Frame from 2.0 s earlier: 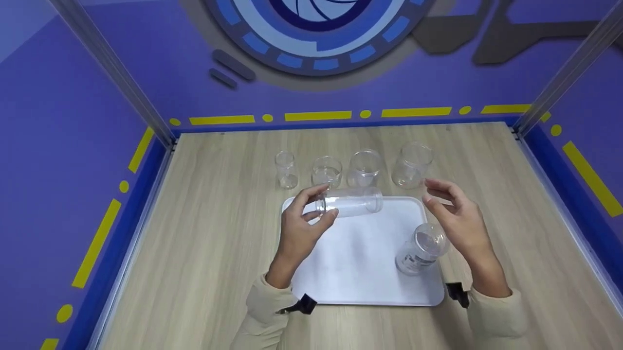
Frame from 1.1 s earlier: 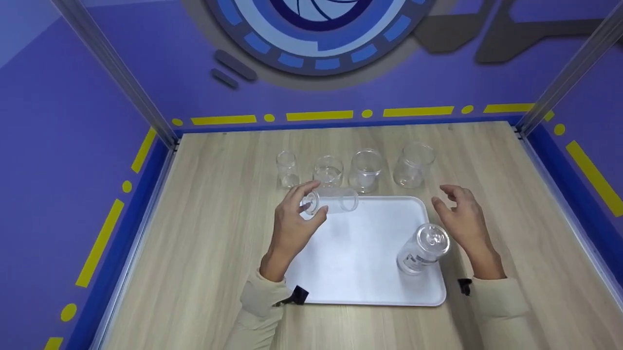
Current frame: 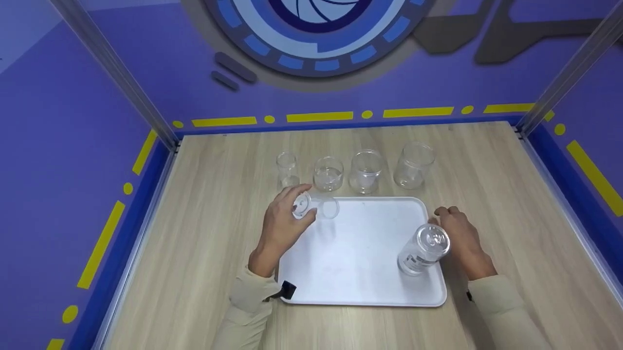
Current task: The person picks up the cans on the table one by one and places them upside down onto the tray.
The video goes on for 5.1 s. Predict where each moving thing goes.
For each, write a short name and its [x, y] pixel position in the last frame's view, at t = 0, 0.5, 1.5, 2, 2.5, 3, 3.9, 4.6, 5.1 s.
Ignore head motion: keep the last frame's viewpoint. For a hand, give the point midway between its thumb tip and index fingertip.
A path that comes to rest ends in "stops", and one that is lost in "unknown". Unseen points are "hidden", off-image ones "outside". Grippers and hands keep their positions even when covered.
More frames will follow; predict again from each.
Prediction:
slim clear plastic can: [315, 206] [310, 207] [302, 212] stops
left hand: [316, 202] [312, 203] [305, 203] [306, 203] [306, 203] [307, 203] [312, 201] [308, 186] [304, 174]

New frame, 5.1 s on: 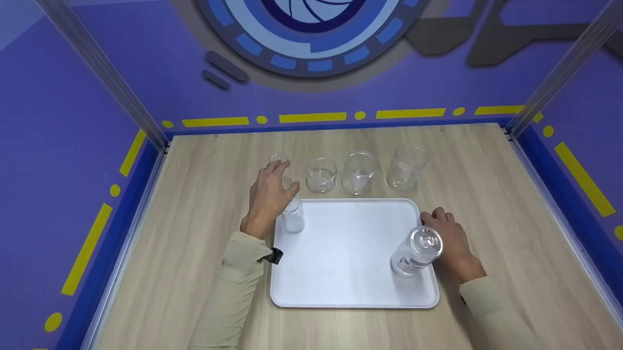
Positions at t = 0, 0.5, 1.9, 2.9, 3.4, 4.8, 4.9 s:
left hand: [297, 176] [292, 167] [291, 162] [288, 163] [284, 161] [277, 162] [276, 162]

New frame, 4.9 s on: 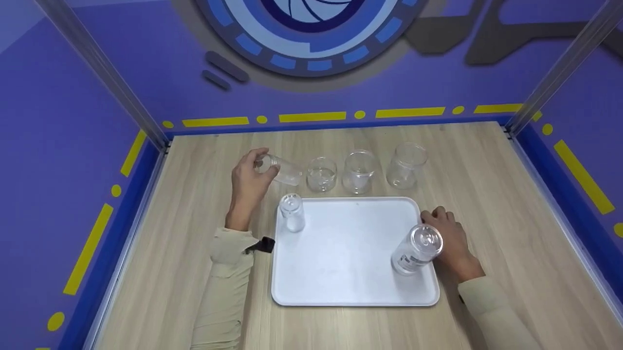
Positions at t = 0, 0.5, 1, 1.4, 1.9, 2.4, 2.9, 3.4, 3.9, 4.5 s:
tall clear plastic can: [279, 170] [282, 171] [290, 172] [299, 175] [312, 178] [316, 181] [319, 185] stops
left hand: [276, 162] [276, 163] [279, 166] [287, 170] [296, 173] [297, 178] [298, 181] stops
right hand: [424, 227] [425, 228] [425, 228] [424, 228] [425, 228] [424, 228] [424, 228] [428, 223] [434, 207] [428, 198]

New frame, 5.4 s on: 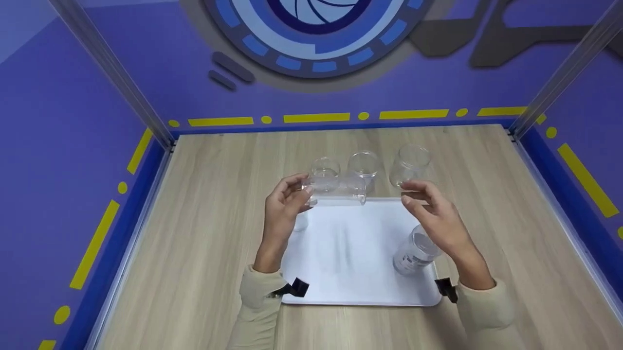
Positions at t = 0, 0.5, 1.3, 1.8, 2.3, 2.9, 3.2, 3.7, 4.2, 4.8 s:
tall clear plastic can: [335, 191] [342, 193] [347, 198] [349, 200] [352, 202] [356, 203] [357, 207] [359, 213] [361, 219] [361, 224]
left hand: [312, 187] [318, 188] [324, 192] [326, 194] [316, 191] [292, 185] [289, 188] [282, 193] [278, 199] [279, 208]
right hand: [407, 195] [388, 195] [377, 199] [378, 200] [381, 200] [384, 201] [380, 204] [377, 210] [374, 215] [370, 220]

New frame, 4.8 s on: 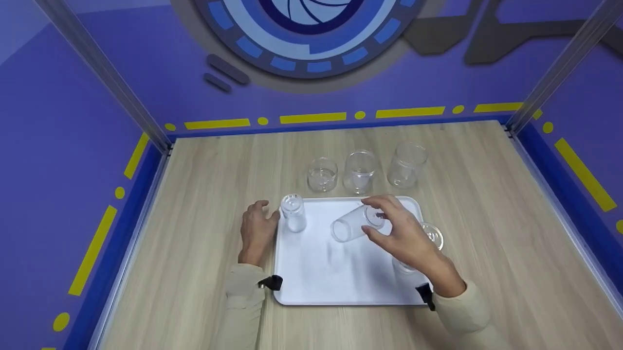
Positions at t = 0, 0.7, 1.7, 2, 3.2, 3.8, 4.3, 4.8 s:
tall clear plastic can: [358, 224] [356, 235] [355, 247] [352, 249] [348, 255] stops
right hand: [367, 219] [360, 230] [356, 239] [353, 243] [345, 252] [344, 254] [348, 250] [355, 240]

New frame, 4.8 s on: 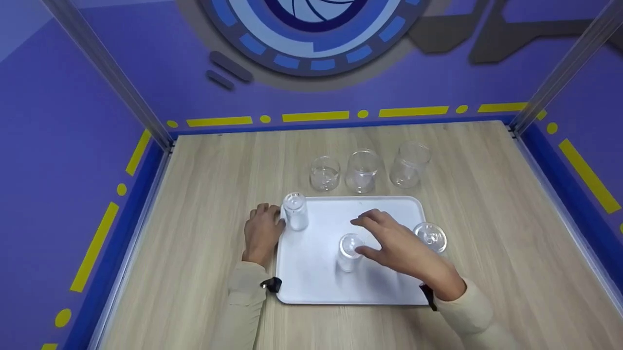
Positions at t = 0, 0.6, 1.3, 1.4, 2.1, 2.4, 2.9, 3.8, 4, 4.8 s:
right hand: [358, 239] [370, 227] [386, 207] [389, 204] [401, 184] [403, 181] [407, 177] [406, 158] [404, 155] [403, 153]

